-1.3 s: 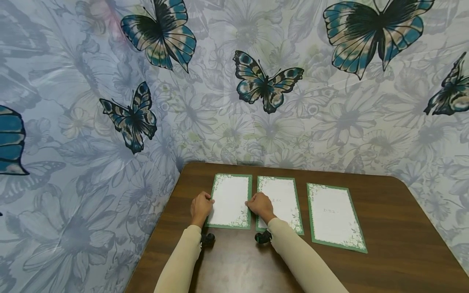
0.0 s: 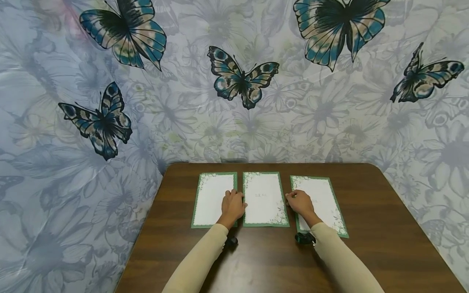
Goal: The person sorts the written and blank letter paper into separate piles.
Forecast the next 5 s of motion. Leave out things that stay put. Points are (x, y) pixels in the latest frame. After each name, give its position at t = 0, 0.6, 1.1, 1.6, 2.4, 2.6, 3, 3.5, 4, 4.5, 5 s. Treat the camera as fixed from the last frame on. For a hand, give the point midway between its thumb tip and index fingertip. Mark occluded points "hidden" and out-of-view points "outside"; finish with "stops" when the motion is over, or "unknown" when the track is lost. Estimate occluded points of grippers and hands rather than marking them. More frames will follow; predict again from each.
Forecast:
written green-bordered letter paper: (265, 198) (264, 198) (264, 195) (267, 194) (279, 199) (282, 199) (298, 201) (313, 199) (320, 204) stops
left hand: (245, 200) (245, 202) (245, 204) (245, 198) (261, 193) (264, 194) (278, 197) (292, 199) (300, 204) stops
right hand: (288, 197) (286, 194) (280, 195) (284, 193) (299, 204) (302, 203) (320, 202) (336, 204) (344, 206) (343, 207) (341, 212)

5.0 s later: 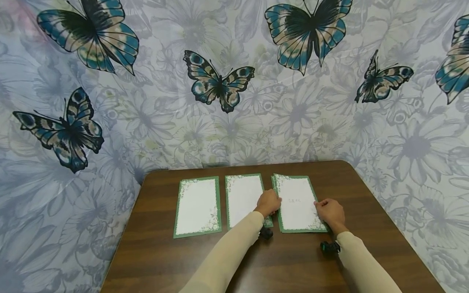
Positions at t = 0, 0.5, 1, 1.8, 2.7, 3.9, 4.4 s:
left hand: (280, 205) (278, 204) (273, 200) (232, 207) (233, 210) (230, 208) (230, 203)
right hand: (319, 207) (318, 207) (320, 205) (282, 198) (270, 198) (262, 199) (264, 194)

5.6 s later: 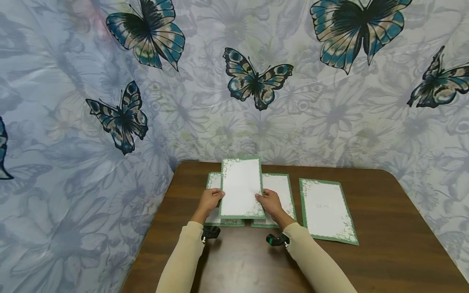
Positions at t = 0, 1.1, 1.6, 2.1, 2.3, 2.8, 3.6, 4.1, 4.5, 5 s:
blank green-bordered letter paper: (242, 188) (222, 195) (223, 197) (224, 197) (224, 196) (226, 198) stops
left hand: (223, 192) (203, 197) (204, 198) (205, 197) (205, 196) (207, 199) (224, 196) (252, 203) (259, 213) (258, 220)
right hand: (259, 193) (240, 207) (241, 208) (241, 208) (241, 207) (245, 208) (261, 203) (300, 201) (299, 202) (296, 200)

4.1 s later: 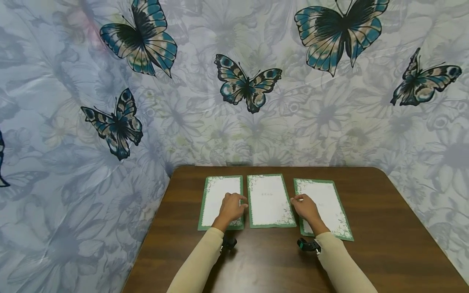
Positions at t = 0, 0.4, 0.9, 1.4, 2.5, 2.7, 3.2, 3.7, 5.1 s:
written green-bordered letter paper: (270, 199) (270, 199) (267, 197) (264, 196) (268, 192) (274, 190) (297, 189) (315, 194) (321, 205)
left hand: (247, 204) (254, 213) (254, 220) (254, 220) (251, 197) (255, 194) (277, 194) (293, 196) (303, 208)
right hand: (294, 200) (293, 201) (290, 199) (281, 200) (286, 192) (290, 192) (313, 194) (332, 199) (343, 212)

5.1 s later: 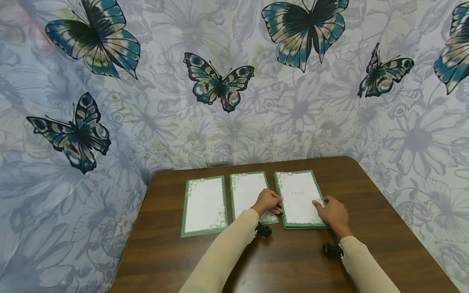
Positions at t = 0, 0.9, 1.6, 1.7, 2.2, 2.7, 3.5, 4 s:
blank green-bordered letter paper: (251, 196) (251, 196) (251, 196) (251, 196) (250, 193) (249, 186) (222, 194) (205, 201)
left hand: (284, 202) (264, 194) (236, 202) (237, 204) (238, 204) (229, 195) (202, 198) (186, 205)
right hand: (320, 202) (315, 196) (270, 200) (270, 199) (265, 199) (265, 191) (239, 203) (226, 208)

